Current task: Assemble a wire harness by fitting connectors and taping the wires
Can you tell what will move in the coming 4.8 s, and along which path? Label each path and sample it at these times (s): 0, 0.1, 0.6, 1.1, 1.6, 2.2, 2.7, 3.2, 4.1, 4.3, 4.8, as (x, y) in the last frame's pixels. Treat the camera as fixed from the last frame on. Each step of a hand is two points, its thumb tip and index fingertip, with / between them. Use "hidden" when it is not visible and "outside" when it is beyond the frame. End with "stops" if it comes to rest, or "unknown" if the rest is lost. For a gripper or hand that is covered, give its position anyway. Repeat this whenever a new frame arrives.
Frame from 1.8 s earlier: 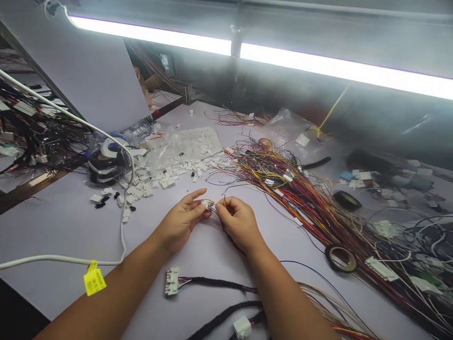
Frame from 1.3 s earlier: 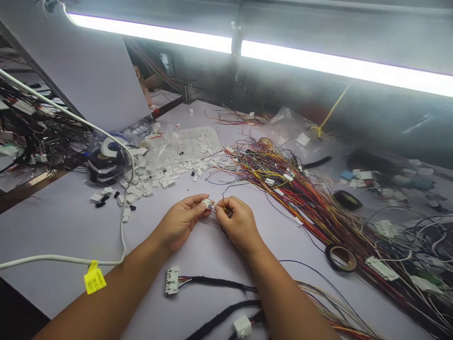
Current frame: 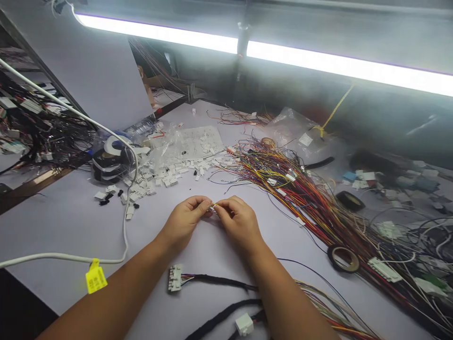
wire harness with white connectors: (253, 294) (253, 293) (253, 293) (253, 294) (255, 294) (265, 291) (266, 294) (259, 291) stops
left hand: (212, 202)/(214, 205) (211, 201)/(213, 202) (212, 203)/(213, 198) (215, 207)/(215, 201) (215, 208)/(215, 202) (206, 201)/(208, 198) (206, 203)/(204, 202) (209, 204)/(207, 199) (213, 207)/(210, 203) (214, 207)/(210, 202) (212, 205)/(207, 199)
right hand: (218, 207)/(213, 208) (220, 205)/(217, 209) (221, 208)/(220, 214) (220, 207)/(217, 213) (219, 208)/(216, 212) (228, 203)/(224, 207) (239, 199)/(241, 189) (219, 209)/(219, 213) (221, 211)/(221, 214) (220, 210)/(219, 214) (219, 209)/(217, 212)

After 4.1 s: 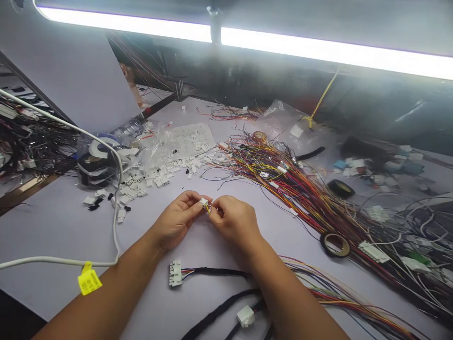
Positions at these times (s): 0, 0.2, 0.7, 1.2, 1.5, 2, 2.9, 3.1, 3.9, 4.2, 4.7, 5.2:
wire harness with white connectors: (251, 283) (250, 283) (251, 283) (252, 283) (252, 283) (266, 337) (301, 338) (300, 338) outside outside outside outside
black tape roll: (335, 245) (335, 245) (335, 245) (335, 245) (335, 245) (335, 245) (338, 247) (329, 238) (216, 238) (217, 240) (212, 236) (197, 269)
left hand: (204, 205)/(202, 200) (205, 204)/(201, 200) (203, 203)/(198, 197) (205, 204)/(200, 201) (206, 204)/(204, 200) (187, 246)/(186, 240) (190, 262)/(191, 254) (191, 259)/(192, 246) (201, 278)/(200, 269) (193, 289)/(197, 255) (194, 277)/(197, 274) (186, 243)/(193, 246)
right hand: (214, 208)/(214, 211) (213, 208)/(212, 212) (212, 206)/(210, 209) (213, 207)/(210, 210) (212, 207)/(209, 210) (183, 252)/(189, 267) (364, 264)/(335, 250) (350, 255)/(334, 250) (219, 264)/(207, 263) (220, 269)/(206, 272) (210, 256)/(200, 253) (211, 257)/(203, 242)

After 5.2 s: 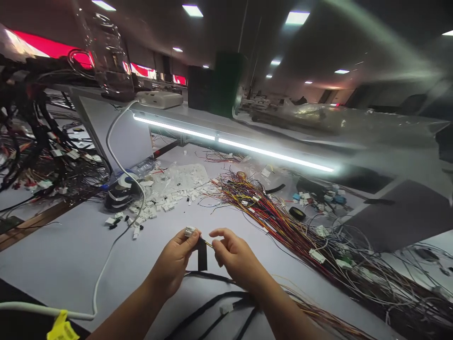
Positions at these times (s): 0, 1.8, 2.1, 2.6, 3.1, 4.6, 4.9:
wire harness with white connectors: (244, 295) (223, 294) (239, 296) (258, 293) (256, 295) (252, 283) (254, 284)
black tape roll: (202, 256) (234, 259) (227, 262) (242, 244) (237, 267) (237, 268) (237, 272)
left hand: (200, 232)/(202, 237) (204, 242)/(213, 237) (203, 222)/(204, 221) (230, 238)/(234, 240) (228, 235)/(231, 234) (233, 239)/(236, 235) (234, 238)/(237, 237)
right hand: (212, 243)/(206, 238) (235, 256)/(232, 247) (235, 254)/(226, 247) (245, 250)/(240, 240) (246, 261)/(236, 248) (250, 257)/(246, 260) (249, 261)/(245, 263)

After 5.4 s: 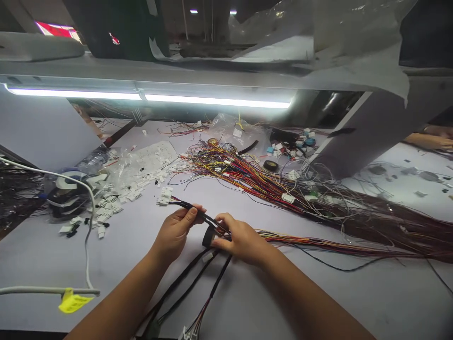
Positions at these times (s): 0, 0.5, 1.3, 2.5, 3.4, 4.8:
wire harness with white connectors: (228, 243) (227, 240) (225, 237) (230, 234) (245, 243) (266, 246)
black tape roll: (210, 237) (208, 237) (213, 222) (216, 237) (230, 241) hidden
left hand: (197, 209)/(201, 208) (193, 211)/(197, 208) (207, 235)/(212, 221) (212, 222)/(212, 220) (228, 222)/(233, 218) (267, 230)/(262, 236)
right hand: (215, 242)/(214, 224) (218, 228)/(216, 234) (218, 229)/(216, 235) (221, 235)/(209, 220) (240, 232)/(233, 214) unknown

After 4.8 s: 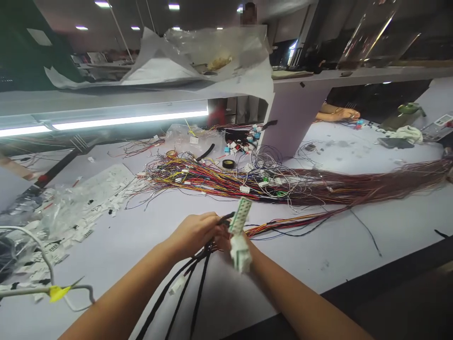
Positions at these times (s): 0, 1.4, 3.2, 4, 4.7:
wire harness with white connectors: (221, 242) (214, 243) (214, 248) (239, 274) (234, 284)
black tape roll: hidden (197, 245) (230, 213) stops
left hand: (219, 227)/(218, 234) (213, 221)/(215, 229) (212, 256)/(205, 245) (218, 299)/(221, 275) (225, 263)/(213, 286)

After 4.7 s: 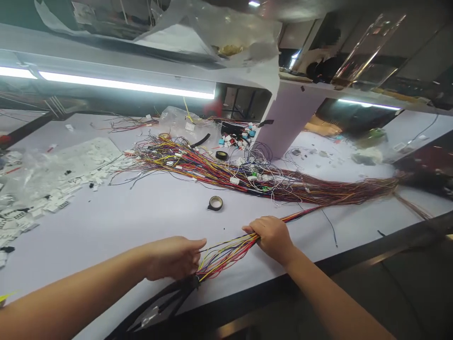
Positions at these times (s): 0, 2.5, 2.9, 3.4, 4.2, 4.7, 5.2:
wire harness with white connectors: (216, 262) (231, 240) (220, 246) (213, 243) (216, 243) (218, 245) (222, 245)
black tape roll: (215, 203) (215, 203) (215, 203) (215, 201) (206, 260) (211, 262) (209, 257)
left hand: (211, 241)/(196, 262) (195, 255)/(190, 263) (205, 257)/(211, 246) (191, 254)/(203, 239) (192, 256)/(207, 248) (202, 258)/(202, 257) (206, 263)/(208, 257)
right hand: (245, 228)/(254, 236) (204, 261)/(194, 234) (210, 252)/(207, 251) (221, 209)/(216, 208) (203, 251)/(207, 269) (205, 263)/(202, 261) (230, 239)/(226, 233)

